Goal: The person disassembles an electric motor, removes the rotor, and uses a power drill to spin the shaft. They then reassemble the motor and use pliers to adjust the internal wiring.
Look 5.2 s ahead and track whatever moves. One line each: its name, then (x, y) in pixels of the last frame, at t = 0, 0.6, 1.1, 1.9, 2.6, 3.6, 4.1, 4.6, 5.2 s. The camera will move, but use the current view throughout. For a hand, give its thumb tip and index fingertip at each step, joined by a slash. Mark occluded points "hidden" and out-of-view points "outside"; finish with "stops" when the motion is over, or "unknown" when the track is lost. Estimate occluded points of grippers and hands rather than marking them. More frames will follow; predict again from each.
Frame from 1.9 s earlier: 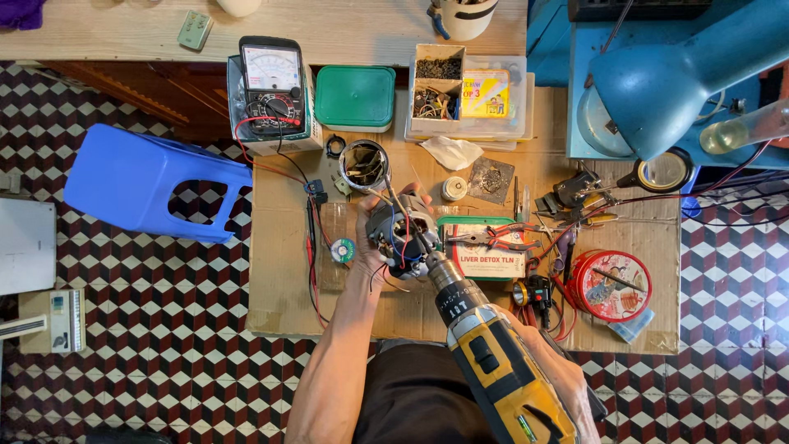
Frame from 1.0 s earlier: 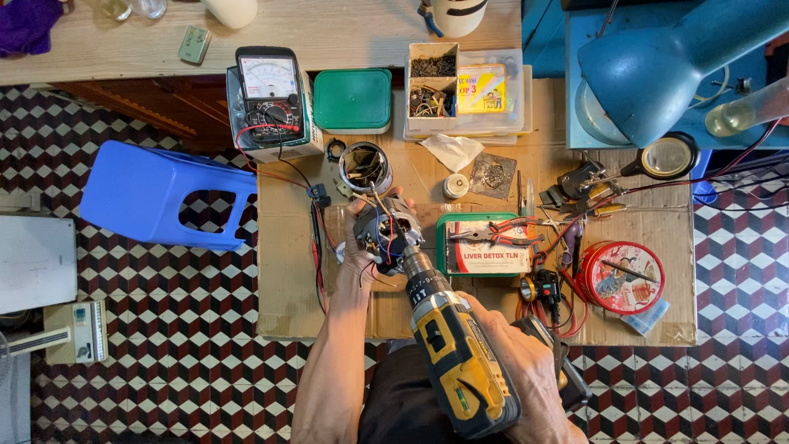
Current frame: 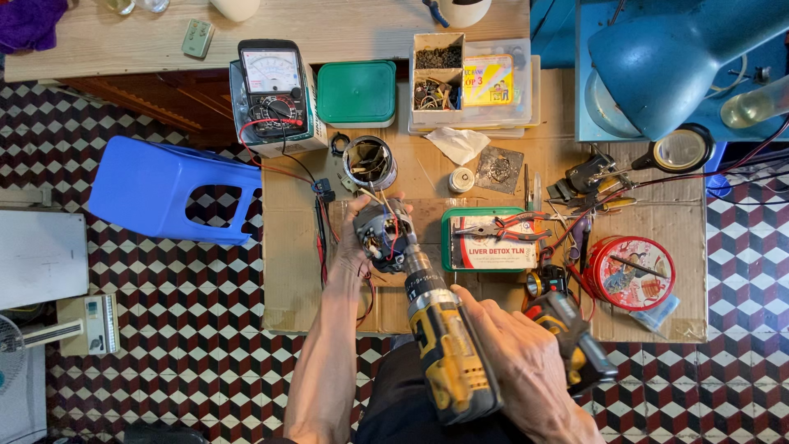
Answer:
grey electric fan motor: (383, 236) (380, 316) (388, 344) (391, 362) (436, 295) (489, 259) (518, 257) (436, 315) (304, 324)
yellow and black cordless drill: (451, 345) (479, 344) (498, 430) outside (707, 303) outside (681, 237) stops
left hand: (366, 194)/(393, 197) (369, 228)/(351, 210) (406, 305)/(384, 273) (397, 331)/(371, 295) (367, 265)/(384, 255) (402, 265)/(414, 255) (421, 264)/(431, 255) (406, 285)/(413, 273) (330, 271)/(355, 257)
right hand: (466, 346)/(461, 283) (494, 361)/(508, 290) (509, 408)/(531, 342) outside (652, 275)/(648, 270) (719, 212)/(710, 212) (710, 243)/(707, 239) (490, 300)/(478, 274) (426, 320)/(420, 344)

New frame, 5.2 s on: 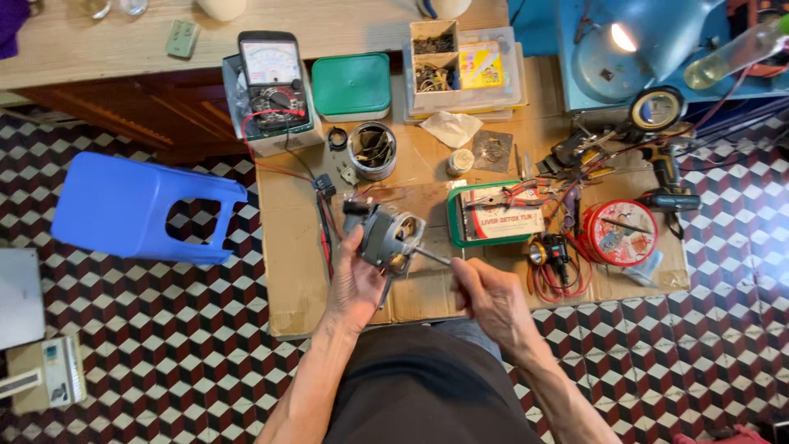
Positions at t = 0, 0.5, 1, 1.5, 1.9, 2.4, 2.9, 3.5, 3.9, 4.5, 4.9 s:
grey electric fan motor: (388, 238) (394, 235) (404, 225) (407, 224) (409, 225) (406, 229) (404, 232) (403, 241) (407, 240) (428, 235) (435, 265)
left hand: (358, 234)/(374, 224) (364, 223)/(373, 218) (374, 212)/(387, 208) (380, 209)/(391, 207) (380, 212)/(393, 209) (379, 213)/(394, 212) (381, 218)/(393, 213) (431, 249)/(409, 220) (439, 258)/(385, 219) (418, 284)/(409, 252) (411, 244)/(426, 242)
right hand: (459, 263)/(454, 290) (457, 264)/(459, 261) (472, 247)/(467, 247) (481, 249)/(483, 250) (476, 251)/(480, 252) (490, 227)/(479, 278) (472, 260)/(467, 256) (477, 248)/(479, 238) (446, 229)/(417, 234) (451, 213)/(429, 204) (443, 229)/(434, 233)

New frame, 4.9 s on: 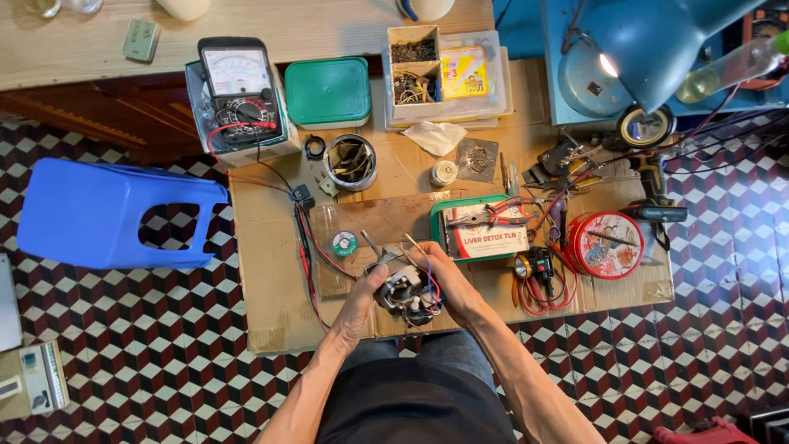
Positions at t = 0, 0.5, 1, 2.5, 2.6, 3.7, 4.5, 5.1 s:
grey electric fan motor: (407, 289) (332, 310) (251, 358) (517, 218) (516, 217) (547, 207) stops
white and red Liver Detox box: (486, 232) (461, 234) (363, 240) (381, 230) stops
red-handled pliers: (489, 216) (459, 218) (377, 231) (389, 230) stops
left hand: (380, 270)/(398, 263) (301, 294)/(328, 284) (235, 352)/(258, 331) (472, 212)/(435, 216) (470, 213)/(433, 216) (509, 192)/(501, 191) (511, 186)/(505, 188) (518, 187)/(509, 185)
right hand: (415, 251)/(407, 254) (472, 258)/(455, 196) (348, 267)/(391, 215) (479, 195)/(476, 207) (479, 197)/(473, 203) (510, 209)/(502, 208) (515, 207)/(508, 206) (518, 201)/(512, 198)

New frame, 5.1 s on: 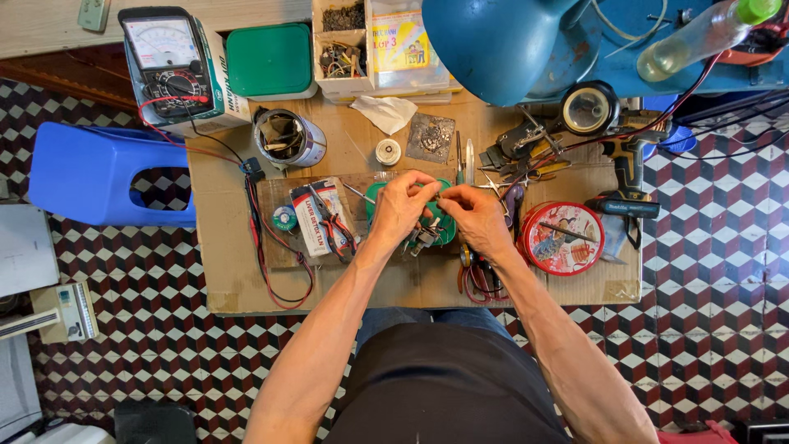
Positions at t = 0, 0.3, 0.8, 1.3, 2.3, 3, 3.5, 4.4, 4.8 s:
left hand: (437, 189)/(435, 185) (436, 189)/(434, 190) (433, 223)/(434, 213) (440, 216)/(439, 211) (434, 200)/(429, 198) (434, 201)/(429, 201) (433, 200)/(431, 200) (427, 200)/(431, 192) (434, 201)/(433, 195)
right hand: (444, 202)/(443, 198) (449, 214)/(451, 206) (456, 203)/(454, 198) (454, 203)/(450, 199) (462, 196)/(453, 194) (462, 198)/(455, 198) (452, 202)/(446, 192) (444, 212)/(439, 200) (444, 212)/(438, 201)

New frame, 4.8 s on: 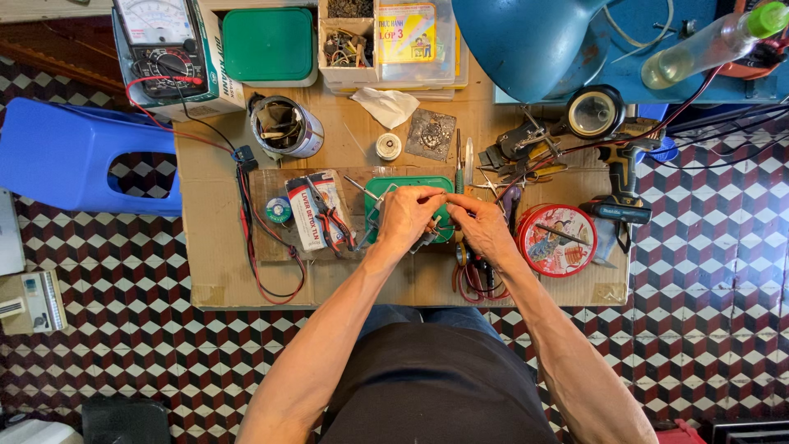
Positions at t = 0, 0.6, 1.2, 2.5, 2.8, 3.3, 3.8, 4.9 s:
left hand: (443, 196)/(441, 189) (443, 202)/(441, 197) (443, 207)/(441, 200) (441, 209)/(440, 205) (441, 207)/(440, 205) (443, 210)/(440, 208) (443, 207)/(440, 204) (440, 192)/(440, 170)

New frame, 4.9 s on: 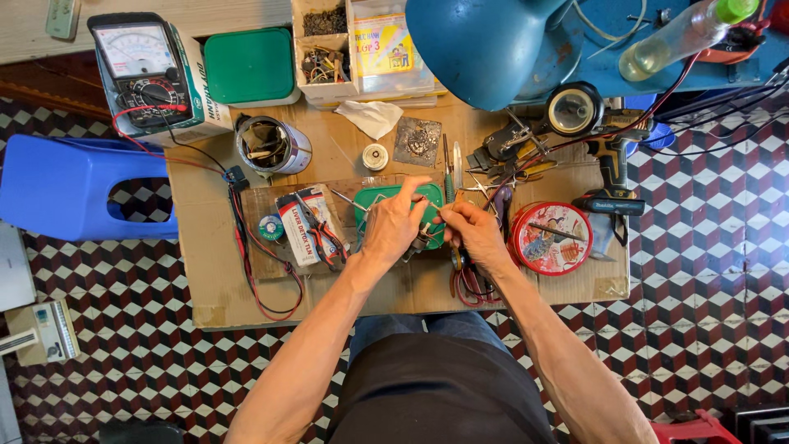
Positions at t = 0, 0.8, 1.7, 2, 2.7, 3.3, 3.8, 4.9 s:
left hand: (424, 203)/(423, 181) (424, 205)/(419, 192) (437, 202)/(431, 200) (434, 204)/(429, 215) (439, 204)/(432, 217) (434, 208)/(435, 207) (432, 209)/(429, 205) (434, 211)/(425, 214)
right hand: (446, 213)/(438, 219) (450, 211)/(441, 218) (445, 213)/(440, 213) (456, 208)/(450, 207) (457, 204)/(451, 205) (455, 202)/(453, 202) (452, 205)/(450, 205) (460, 201)/(452, 202)

